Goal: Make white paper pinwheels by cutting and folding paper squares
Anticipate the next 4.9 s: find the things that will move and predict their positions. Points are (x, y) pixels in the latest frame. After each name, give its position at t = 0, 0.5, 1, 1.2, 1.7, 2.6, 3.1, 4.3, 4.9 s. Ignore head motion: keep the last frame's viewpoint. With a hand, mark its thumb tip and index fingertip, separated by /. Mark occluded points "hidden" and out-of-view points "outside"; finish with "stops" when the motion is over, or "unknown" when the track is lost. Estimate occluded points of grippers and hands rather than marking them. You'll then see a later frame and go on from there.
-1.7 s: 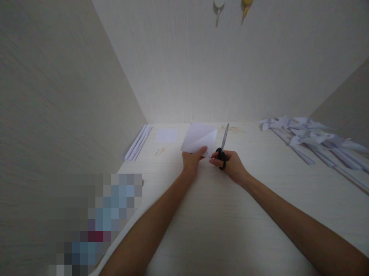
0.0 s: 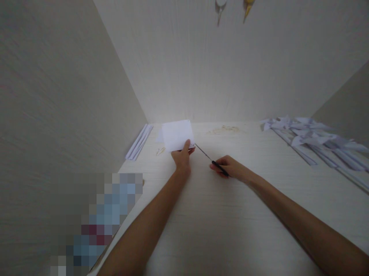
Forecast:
white paper square with diagonal cuts: (178, 136) (179, 135) (179, 135) (179, 135) (182, 134) (197, 135) (213, 146) (204, 138) (204, 141)
black-handled scissors: (212, 161) (212, 161) (212, 161) (212, 161) (223, 145) (231, 146) stops
left hand: (189, 140)/(186, 142) (191, 140)/(188, 142) (191, 140)/(187, 142) (190, 140)/(187, 142) (193, 140)/(190, 142) (205, 146)/(202, 147) (215, 152)/(212, 153) (212, 151)/(209, 150) (206, 147)/(203, 143)
right hand: (209, 167)/(222, 175) (209, 169)/(222, 176) (209, 168)/(223, 175) (209, 168)/(223, 175) (227, 151)/(231, 152) (236, 144)/(238, 145) (214, 156)/(216, 161) (211, 159)/(216, 162) (211, 160)/(216, 163)

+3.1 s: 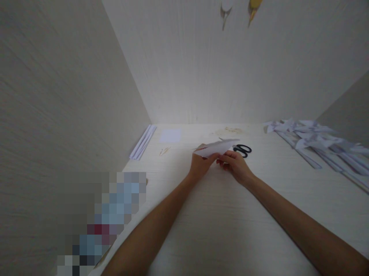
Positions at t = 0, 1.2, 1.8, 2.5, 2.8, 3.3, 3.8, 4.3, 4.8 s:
white paper square with diagonal cuts: (216, 147) (208, 139) (207, 142) (211, 143) (211, 146) (206, 148) (208, 152) (210, 154) (214, 156)
left hand: (218, 153)/(215, 154) (215, 152)/(212, 151) (210, 148)/(206, 144) (199, 144)/(205, 144) (209, 149)/(207, 146) (207, 148)/(200, 145) (210, 152)/(204, 149) (209, 154)/(208, 152) (213, 157)/(214, 155)
right hand: (217, 157)/(219, 162) (214, 160)/(219, 163) (214, 161)/(219, 164) (224, 150)/(225, 155) (223, 151)/(225, 156) (219, 153)/(223, 160) (224, 160)/(221, 159) (220, 161)/(219, 162) (218, 156)/(219, 157)

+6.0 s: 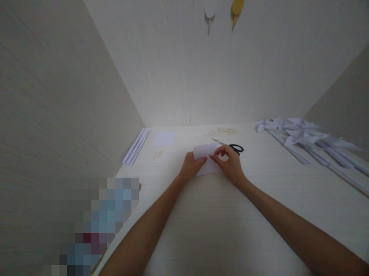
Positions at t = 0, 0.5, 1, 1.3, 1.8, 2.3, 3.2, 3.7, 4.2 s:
white paper square with diagonal cuts: (208, 157) (208, 152) (210, 154) (209, 154) (199, 148) (202, 151) (207, 152) (207, 154) (205, 148)
left hand: (207, 158)/(207, 156) (208, 154)/(209, 151) (209, 156)/(209, 156) (209, 155)/(207, 158) (198, 148)/(195, 148) (204, 151)/(200, 150) (209, 155)/(207, 154) (210, 156)/(208, 156) (204, 151)/(202, 149)
right hand: (211, 156)/(217, 153) (211, 155)/(218, 147) (213, 155)/(216, 154) (212, 156)/(217, 155) (216, 157)/(212, 158) (209, 158)/(209, 160) (213, 154)/(220, 156) (213, 155)/(218, 156) (210, 156)/(220, 146)

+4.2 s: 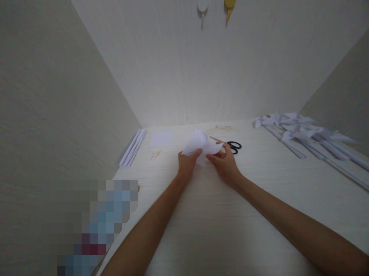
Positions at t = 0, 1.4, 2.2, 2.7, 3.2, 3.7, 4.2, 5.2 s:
white paper square with diagonal cuts: (202, 146) (207, 160) (194, 148) (197, 148) (201, 149) (203, 149) (205, 148) (207, 150)
left hand: (202, 149)/(199, 147) (206, 160)/(201, 144) (193, 146)/(181, 141) (197, 148)/(184, 141) (201, 149)/(189, 142) (203, 150)/(193, 144) (205, 151)/(195, 142) (208, 152)/(197, 142)
right hand: (208, 155)/(218, 144) (209, 161)/(212, 148) (205, 164)/(198, 156) (204, 162)/(202, 159) (207, 153)/(207, 156) (204, 154)/(205, 156) (207, 152)/(208, 155) (210, 152)/(221, 147)

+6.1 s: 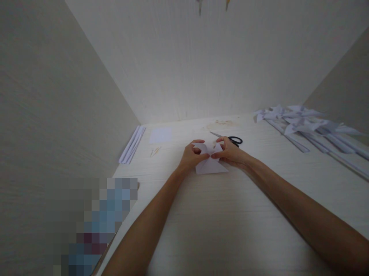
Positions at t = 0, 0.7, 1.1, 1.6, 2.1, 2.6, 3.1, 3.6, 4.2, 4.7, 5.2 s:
white paper square with diagonal cuts: (210, 157) (201, 148) (198, 147) (201, 145) (202, 144) (203, 144) (204, 143) (204, 143) (204, 143) (206, 144) (208, 144)
left hand: (211, 156)/(205, 142) (200, 147)/(192, 138) (197, 144)/(189, 139) (201, 146)/(192, 139) (205, 147)/(195, 139) (204, 147)/(195, 139) (207, 148)/(197, 140) (207, 149)/(198, 141) (208, 150)/(198, 139) stops
right hand: (212, 156)/(218, 141) (217, 143)/(223, 138) (206, 158)/(203, 161) (206, 152)/(206, 154) (208, 149)/(212, 154) (209, 148)/(212, 153) (209, 148)/(214, 154) (209, 148)/(214, 155) (209, 149)/(214, 155) (210, 148)/(217, 144) (209, 151)/(218, 139)

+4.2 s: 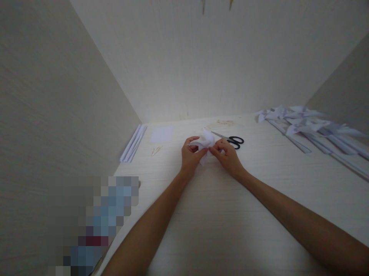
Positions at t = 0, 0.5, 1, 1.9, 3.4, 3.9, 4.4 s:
white paper square with diagonal cuts: (205, 143) (207, 144) (210, 144) (210, 145) (186, 177) (188, 178) (188, 156)
wooden toothpick: hidden hidden hidden hidden hidden (154, 149) (175, 149)
left hand: (209, 149)/(200, 139) (209, 149)/(200, 140) (210, 152)/(201, 141) (210, 150)/(199, 140) (182, 167)/(193, 158) (185, 168)/(194, 159) (189, 153)/(187, 149)
right hand: (210, 148)/(215, 154) (212, 148)/(218, 144) (210, 151)/(220, 138) (211, 150)/(221, 138) unknown

